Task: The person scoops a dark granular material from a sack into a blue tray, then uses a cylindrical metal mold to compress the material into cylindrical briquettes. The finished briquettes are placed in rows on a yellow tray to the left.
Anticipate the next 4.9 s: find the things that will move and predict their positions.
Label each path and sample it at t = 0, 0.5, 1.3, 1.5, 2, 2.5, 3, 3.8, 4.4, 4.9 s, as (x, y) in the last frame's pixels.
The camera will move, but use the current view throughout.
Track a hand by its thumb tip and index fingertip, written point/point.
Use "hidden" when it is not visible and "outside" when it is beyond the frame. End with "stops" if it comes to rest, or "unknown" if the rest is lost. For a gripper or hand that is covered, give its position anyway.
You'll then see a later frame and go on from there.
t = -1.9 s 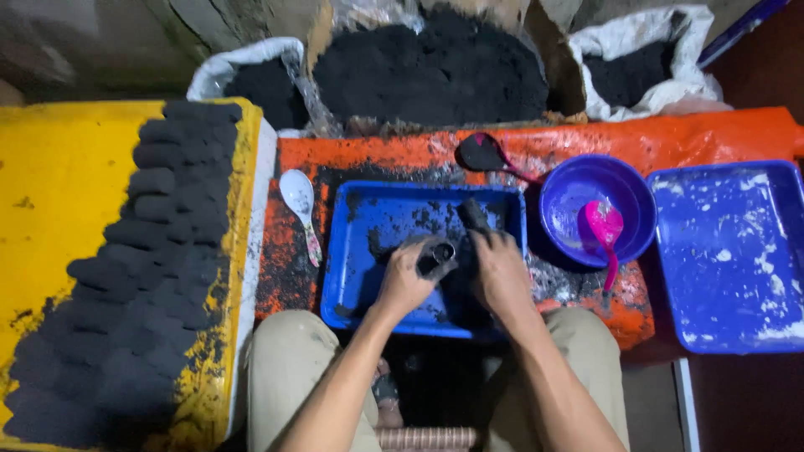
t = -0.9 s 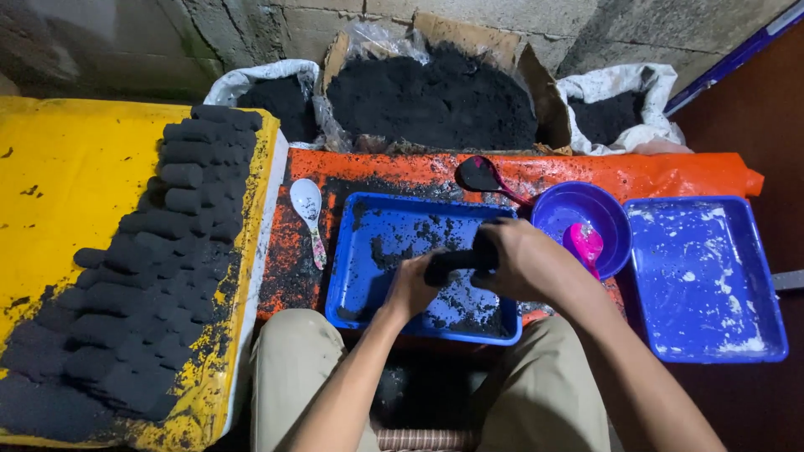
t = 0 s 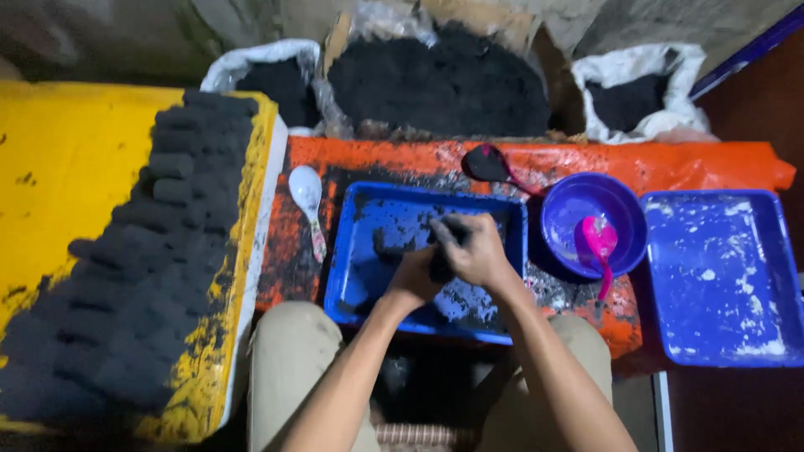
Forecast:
cylindrical metal mold tube: (438, 271) hidden hidden hidden hidden (445, 255) (445, 260) hidden hidden hidden
black plunger rod: (450, 246) (471, 228) (460, 237) (460, 242) (459, 240) (458, 246) (457, 245) (461, 243) (455, 233) (450, 257)
left hand: (444, 269)/(444, 264) (457, 256)/(457, 259) (455, 259)/(452, 263) (457, 261)/(453, 264) (464, 266)/(457, 269) (465, 259)/(440, 256) (464, 262)/(464, 264) (463, 271)/(452, 271) (461, 271)/(447, 270) (460, 275)/(443, 271)
right hand: (433, 224)/(442, 246) (468, 212)/(455, 228) (435, 233)/(457, 253) (433, 243)/(445, 255) (436, 236)/(444, 252) (470, 199)/(485, 228) (473, 218)/(469, 206) (447, 226)/(446, 245) (431, 237)/(447, 247) (463, 253)/(448, 235)

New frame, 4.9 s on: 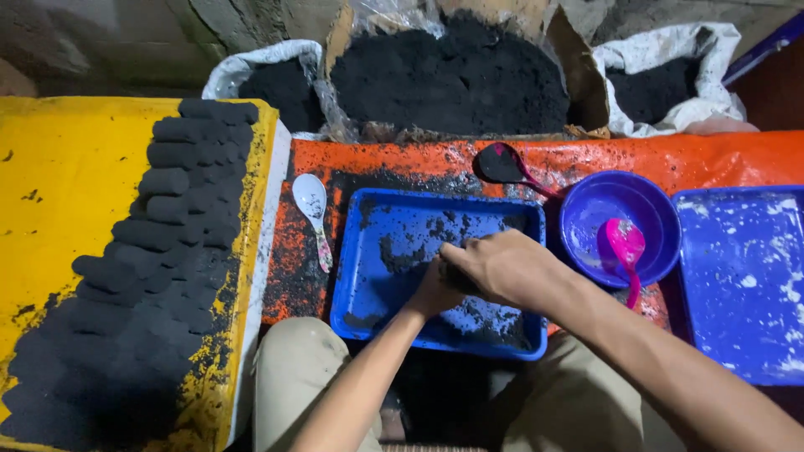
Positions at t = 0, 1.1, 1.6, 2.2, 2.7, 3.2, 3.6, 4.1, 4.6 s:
left hand: (470, 288)/(452, 285) (482, 270)/(456, 278) (475, 263)/(452, 269) (470, 259)/(450, 265) (464, 259)/(445, 262) (478, 264)/(475, 262) (455, 259)/(449, 261) (472, 280)/(461, 285) (465, 284)/(461, 292)
right hand: (471, 271)/(455, 250) (465, 262)/(465, 261) (462, 261)/(455, 273) (470, 256)/(471, 267) (475, 251)/(486, 266) (465, 252)/(477, 270) (464, 256)/(475, 271) (469, 253)/(473, 263) (473, 254)/(477, 258)

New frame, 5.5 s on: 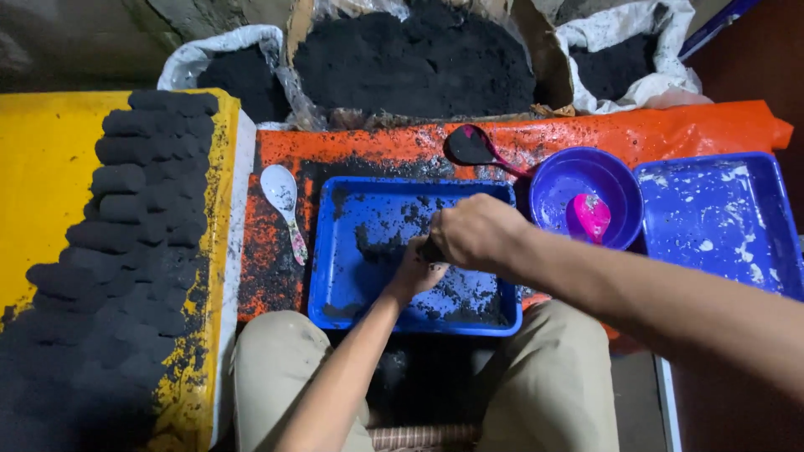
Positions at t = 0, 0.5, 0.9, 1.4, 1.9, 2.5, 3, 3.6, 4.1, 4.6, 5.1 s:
black plunger rod: (432, 249) (426, 247) (435, 247) (436, 248) (433, 242) (431, 252) (431, 251) (429, 253) (435, 255) (439, 251) (472, 249)
left hand: (446, 263)/(437, 272) (449, 260)/(437, 270) (452, 257)/(438, 267) (451, 256)/(428, 269) (455, 250)/(427, 259) (447, 256)/(418, 260) (448, 258)/(439, 272) (451, 255)/(429, 263) (447, 260)/(434, 270) (452, 262)/(448, 262) (436, 259)/(441, 241)
right hand: (436, 238)/(457, 248) (434, 233)/(447, 248) (452, 233)/(453, 236) (445, 238)/(462, 247) (444, 225)/(449, 232) (443, 242)/(427, 210) (442, 235)/(449, 248) (430, 243)/(423, 244) (450, 242)/(445, 242) (444, 235)/(451, 246) (506, 257)/(494, 237)

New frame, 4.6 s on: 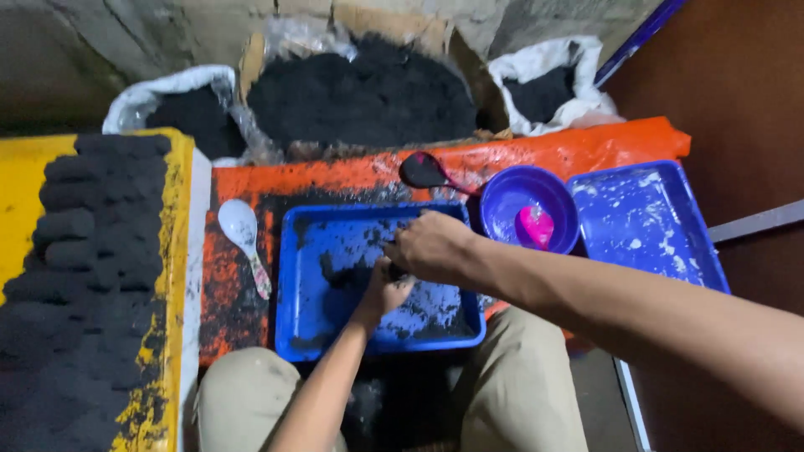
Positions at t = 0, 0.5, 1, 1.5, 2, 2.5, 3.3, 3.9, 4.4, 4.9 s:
cylindrical metal mold tube: (397, 274) (391, 263) (371, 281) (370, 269) (372, 273) (377, 277) (384, 281) (383, 281) (403, 254) (418, 241)
black plunger rod: (401, 267) (431, 263) (413, 284) (420, 269) (421, 275) (420, 278) (422, 281) (419, 279) (443, 255) (459, 246)
black cylindrical briquette: hidden hidden hidden hidden hidden (335, 276) (339, 276) (337, 278) (358, 250) (372, 232)
left hand: (416, 280)/(411, 279) (400, 278)/(403, 260) (370, 285)/(378, 267) (380, 267)/(390, 257) (383, 267)/(390, 265) (386, 273)/(393, 269) (392, 277)/(402, 276) (392, 275)/(401, 272) (339, 256)/(338, 239) (317, 267)/(325, 268)
right hand: (404, 252)/(412, 262) (462, 267)/(450, 250) (437, 300)/(423, 265) (425, 286)/(420, 256) (433, 287)/(428, 273) (427, 292)/(421, 275) (414, 299)/(414, 285) (411, 297)/(408, 275) (434, 274)/(433, 249) (446, 264)/(446, 236)

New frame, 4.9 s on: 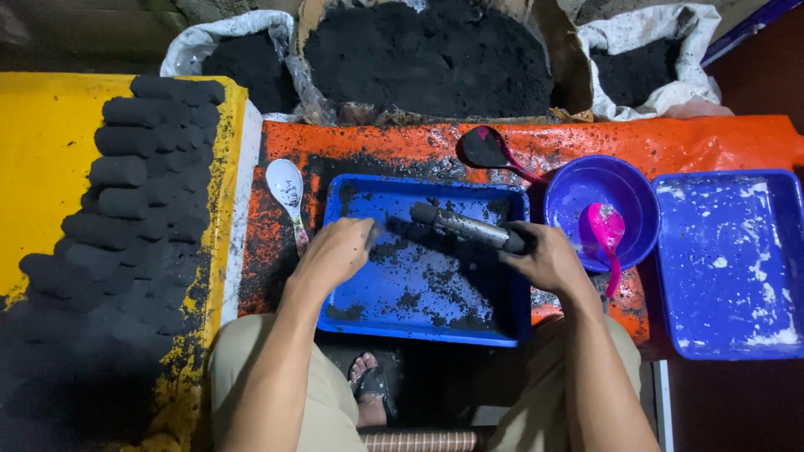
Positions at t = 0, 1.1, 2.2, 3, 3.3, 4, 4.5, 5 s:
cylindrical metal mold tube: (472, 230) (460, 245) (461, 248) (456, 250) (455, 252) (445, 257) (445, 259) (442, 264)
black plunger rod: (518, 242) (508, 249) (509, 252) (501, 252) (496, 254) (482, 258) (481, 260) (485, 266)
black cylindrical briquette: (423, 213) (409, 238) (408, 243) (408, 242) (408, 241) (408, 241) (408, 243) (360, 231)
left hand: (362, 245)/(369, 246) (406, 257)/(412, 223) (408, 260)/(406, 233) (399, 260)/(412, 228) (399, 256)/(418, 242) (414, 254)/(423, 236) (413, 238)/(417, 210) (365, 237)/(341, 200)
right hand: (500, 260)/(504, 229) (493, 267)/(496, 241) (494, 269)/(497, 246) (489, 271)/(488, 246) (486, 273)/(486, 247) (475, 281)/(473, 261) (474, 284)/(473, 264) (480, 285)/(477, 262)

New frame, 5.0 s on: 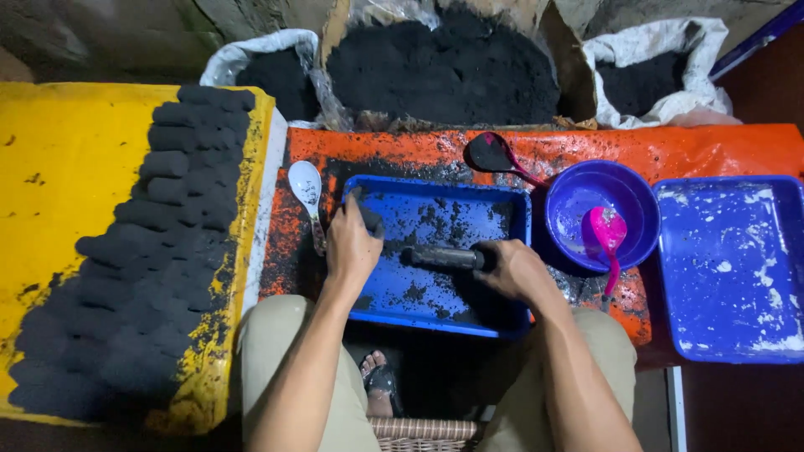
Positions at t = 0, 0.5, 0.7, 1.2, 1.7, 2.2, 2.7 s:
cylindrical metal mold tube: (445, 257) (448, 284) (447, 296) (447, 305) stops
black plunger rod: (485, 260) (489, 290) (488, 303) stops
black cylindrical briquette: (369, 223) (285, 249) (197, 285) (42, 334) (58, 323) (61, 318) (68, 315)
left hand: (374, 228)/(353, 195) (311, 256)/(272, 236) (228, 277)/(183, 272) (83, 326)/outside (96, 316)/outside (99, 312)/outside (103, 310)/outside
right hand: (479, 277)/(477, 256) (473, 308)/(476, 284) (476, 320)/(478, 294) (477, 326)/(471, 303) stops

